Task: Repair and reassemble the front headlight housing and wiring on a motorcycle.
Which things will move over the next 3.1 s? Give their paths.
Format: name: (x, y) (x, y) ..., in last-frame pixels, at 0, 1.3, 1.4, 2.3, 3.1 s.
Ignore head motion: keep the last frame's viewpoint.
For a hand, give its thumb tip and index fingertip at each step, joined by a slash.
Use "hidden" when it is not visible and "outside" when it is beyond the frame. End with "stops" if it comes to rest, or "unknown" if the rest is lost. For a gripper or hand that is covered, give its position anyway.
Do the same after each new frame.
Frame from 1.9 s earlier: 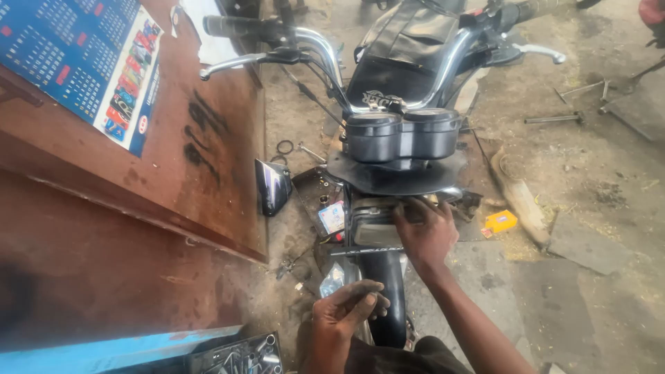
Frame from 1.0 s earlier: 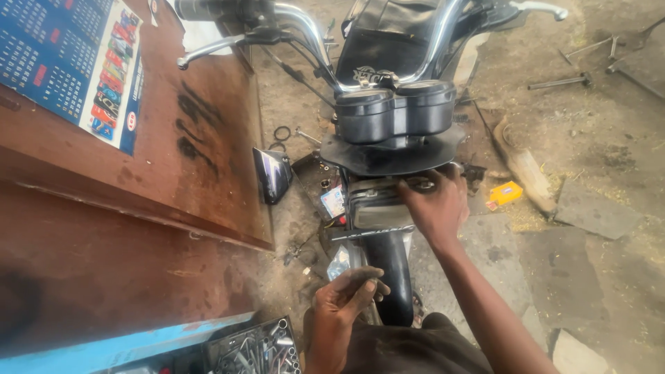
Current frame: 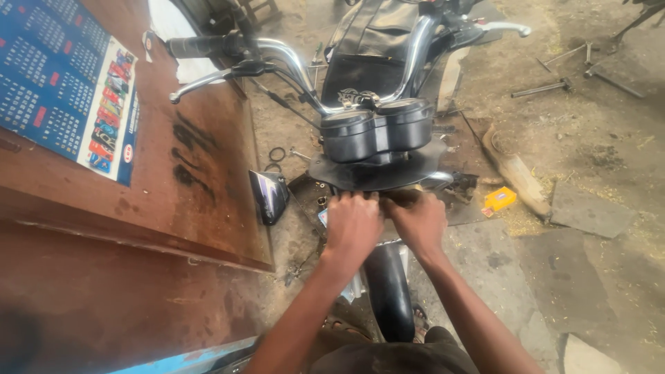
small silver bolt: hidden (360, 243) (358, 247) hidden (408, 261)
left hand: (379, 213)/(371, 196) (361, 247)/(360, 233) (360, 253)/(358, 243) (417, 286)/(421, 267) (393, 270)/(398, 256)
right hand: (387, 197)/(391, 188) (394, 213)/(387, 201) (434, 223)/(424, 209) (459, 267)/(422, 235) (413, 273)/(417, 249)

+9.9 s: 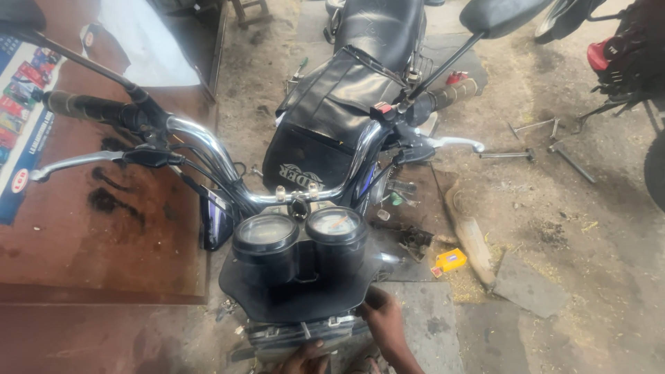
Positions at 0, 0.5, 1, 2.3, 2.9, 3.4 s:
right hand: (356, 299)/(357, 289) (359, 311)/(355, 303) (363, 311)/(359, 305) (363, 307)/(358, 302) (362, 305)/(357, 302) (361, 306)/(358, 310)

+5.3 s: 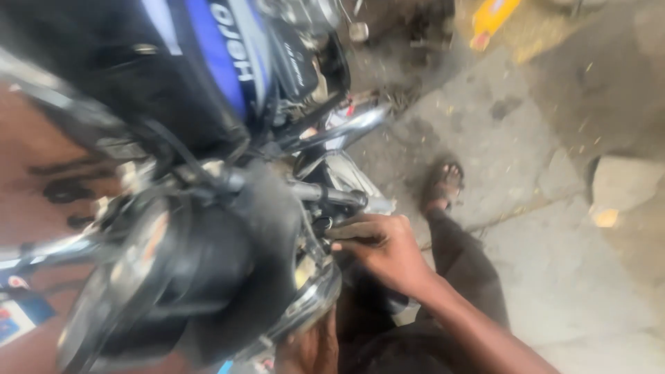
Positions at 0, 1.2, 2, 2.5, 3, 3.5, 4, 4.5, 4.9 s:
rectangular motorcycle headlight: hidden hidden hidden (325, 297) (318, 301) (314, 301) (312, 298) (311, 298) (310, 293)
right hand: (340, 246)/(331, 229) (348, 245)/(345, 232) (332, 240)/(334, 225) (343, 232)/(337, 218) (337, 233)/(340, 223) (335, 236)/(326, 216) (328, 229)/(332, 223) (323, 224)/(330, 221) (329, 222)/(338, 220)

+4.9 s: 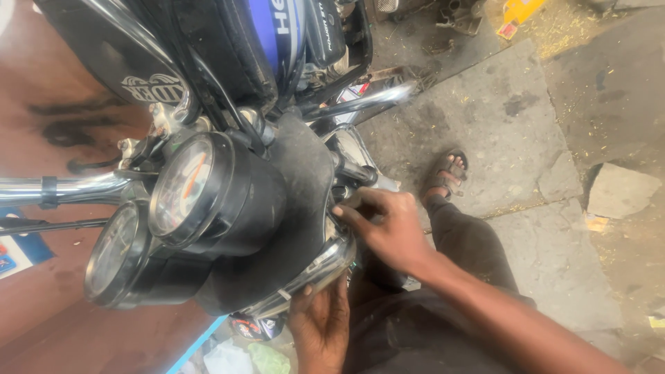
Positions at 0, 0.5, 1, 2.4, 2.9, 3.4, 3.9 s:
right hand: (337, 210)/(346, 208) (344, 217)/(344, 212) (341, 217)/(358, 219) (333, 210)/(337, 203) (334, 216)/(336, 209) (335, 213)/(345, 213) (335, 217)/(338, 208)

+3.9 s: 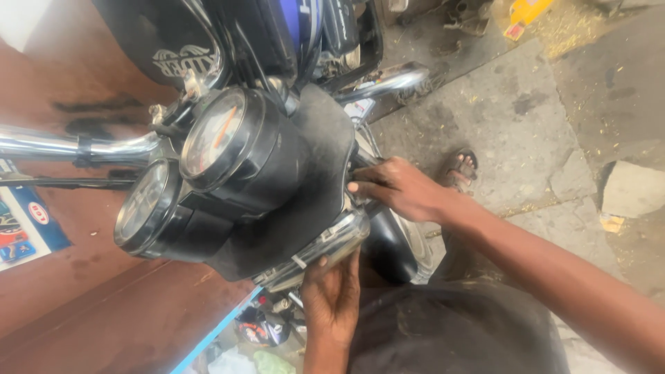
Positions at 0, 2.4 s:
left hand: (327, 257)/(332, 230) (362, 270)/(356, 276)

